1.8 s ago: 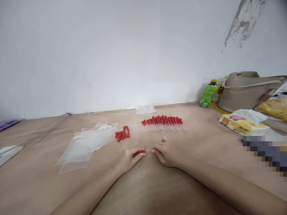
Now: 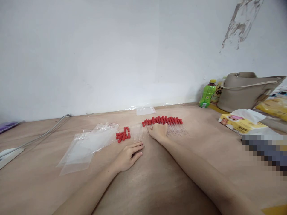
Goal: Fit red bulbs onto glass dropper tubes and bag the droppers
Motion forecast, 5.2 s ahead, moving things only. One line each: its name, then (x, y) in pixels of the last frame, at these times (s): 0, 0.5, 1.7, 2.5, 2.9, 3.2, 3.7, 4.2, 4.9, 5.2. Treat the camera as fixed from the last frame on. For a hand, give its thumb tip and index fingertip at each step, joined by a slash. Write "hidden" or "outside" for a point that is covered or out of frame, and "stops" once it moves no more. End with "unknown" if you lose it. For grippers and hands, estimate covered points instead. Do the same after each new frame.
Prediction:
red rubber bulb: (128, 129) (128, 129) (126, 127) (139, 149) (141, 148) (143, 149) (145, 152) (143, 151) (142, 153) (141, 153)
clear glass dropper tube: hidden hidden (156, 140) (156, 141) (152, 146) (152, 148) (153, 151) (152, 150) (150, 152) (149, 151)
left hand: (142, 153)/(146, 146) (142, 153)/(146, 146) (129, 126)/(126, 126) (138, 151)/(142, 146) (143, 149)/(146, 148) (145, 150)/(147, 150) (145, 153)/(148, 154) (146, 154)/(148, 150) (146, 154)/(148, 152) (144, 153)/(147, 152)
right hand: (149, 126)/(152, 131) (144, 131)/(145, 133) (163, 143)/(158, 142) (163, 144)/(159, 142) (159, 148)/(158, 149) (158, 149)/(157, 150) (157, 151)/(156, 153) (158, 149)/(156, 151) (154, 151)/(153, 153) (151, 150)/(151, 153)

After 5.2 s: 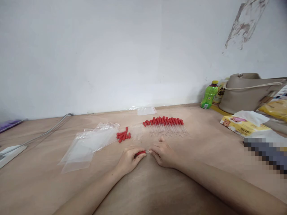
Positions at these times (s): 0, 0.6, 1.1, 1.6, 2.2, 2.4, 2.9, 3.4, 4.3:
red rubber bulb: (141, 153) (159, 126) hidden hidden hidden hidden hidden hidden hidden
clear glass dropper tube: (149, 152) (163, 130) hidden hidden hidden hidden hidden hidden hidden
red rubber bulb: (126, 129) (126, 129) (126, 129) (126, 129) (126, 130) (126, 130) (138, 141) (140, 144) (141, 145)
clear glass dropper tube: hidden hidden hidden hidden hidden hidden (153, 136) (150, 144) (150, 145)
left hand: (145, 153)/(147, 152) (140, 151)/(144, 147) (140, 151)/(144, 148) (141, 152)/(145, 149) (128, 128)/(126, 129) (129, 127)/(126, 129) (138, 139)/(140, 136) (143, 147)/(141, 140) (144, 148)/(144, 147)
right hand: (151, 151)/(151, 154) (159, 130)/(161, 135) (152, 125)/(154, 127) (145, 128)/(148, 130) (141, 132)/(144, 130) (141, 132)/(143, 131) (155, 137)/(153, 136) (158, 145)/(156, 147) (157, 146)/(155, 147)

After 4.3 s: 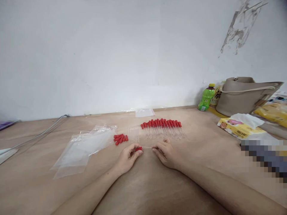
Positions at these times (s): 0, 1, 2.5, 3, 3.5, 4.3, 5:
red rubber bulb: (139, 149) (138, 153) (150, 125) hidden hidden hidden hidden
clear plastic zip bag: (101, 138) (101, 138) (101, 138) (101, 138) (101, 138) (111, 137) (108, 142)
left hand: (141, 151)/(142, 150) (141, 155)/(143, 153) (140, 155)/(145, 151) (137, 151)/(140, 150) (129, 137)/(129, 135) (116, 130)/(115, 128) (115, 131)/(112, 131)
right hand: (155, 150)/(153, 151) (155, 150)/(153, 153) (149, 127)/(151, 132) (140, 133)/(144, 136) (141, 136)/(143, 138) (159, 145)/(161, 147) (158, 145)/(160, 147)

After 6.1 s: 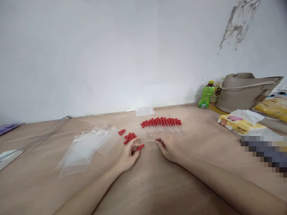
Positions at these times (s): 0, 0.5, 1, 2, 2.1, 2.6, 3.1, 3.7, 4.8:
red rubber bulb: (140, 147) (140, 145) (139, 147) (141, 150) (142, 151) (142, 154) (141, 152) (169, 117) hidden
clear glass dropper tube: (152, 141) (149, 142) (148, 146) (150, 149) (150, 150) (150, 152) (149, 150) (174, 124) hidden
left hand: (140, 151)/(140, 139) (141, 150)/(143, 144) (142, 150)/(143, 147) (143, 153)/(146, 150) (144, 153)/(146, 151) (145, 156)/(147, 153) (144, 154)/(147, 151) (144, 153)/(141, 158) (131, 141)/(130, 139)
right hand: (158, 142)/(155, 143) (156, 144)/(153, 145) (154, 149)/(152, 149) (157, 149)/(153, 150) (156, 150)/(153, 152) (154, 151)/(152, 154) (152, 151)/(153, 154) (172, 122)/(175, 126) (147, 132)/(146, 132)

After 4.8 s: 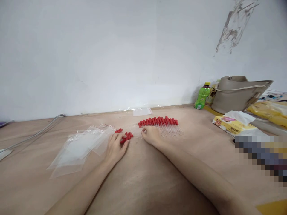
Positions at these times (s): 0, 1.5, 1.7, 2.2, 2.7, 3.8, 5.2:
red rubber bulb: (123, 140) (124, 138) (141, 148) (141, 149) (142, 153) (140, 153) (167, 120)
clear glass dropper tube: hidden (154, 135) (154, 138) (149, 147) (150, 152) (149, 152) hidden
left hand: (128, 140)/(126, 139) (126, 139)/(128, 133) (141, 149)/(144, 147) (144, 150)/(144, 150) (145, 155)/(146, 156) (144, 155)/(146, 155) (140, 151)/(143, 150)
right hand: (144, 132)/(143, 132) (160, 140)/(156, 135) (160, 142)/(156, 140) (156, 150)/(153, 150) (156, 151)/(153, 153) (154, 151)/(153, 154) (167, 123)/(169, 127)

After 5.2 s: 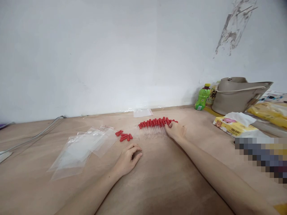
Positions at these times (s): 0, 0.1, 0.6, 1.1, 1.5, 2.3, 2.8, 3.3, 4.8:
red rubber bulb: hidden hidden (124, 138) (121, 138) (124, 139) (140, 149) (142, 156) (142, 158) (164, 122)
clear glass dropper tube: hidden hidden hidden hidden (146, 127) (149, 149) (151, 153) (150, 156) hidden
left hand: (141, 153)/(143, 152) (141, 153)/(143, 152) (127, 140)/(128, 139) (123, 140)/(124, 138) (127, 142)/(130, 139) (142, 150)/(143, 151) (145, 157)/(147, 158) (146, 159)/(147, 159) (139, 154)/(142, 148)
right hand: (168, 125)/(169, 129) (167, 125)/(169, 128) (144, 133)/(144, 136) (139, 134)/(140, 135) (148, 132)/(147, 133) (155, 151)/(153, 151) (156, 151)/(153, 153) (156, 154)/(156, 158) (164, 125)/(166, 129)

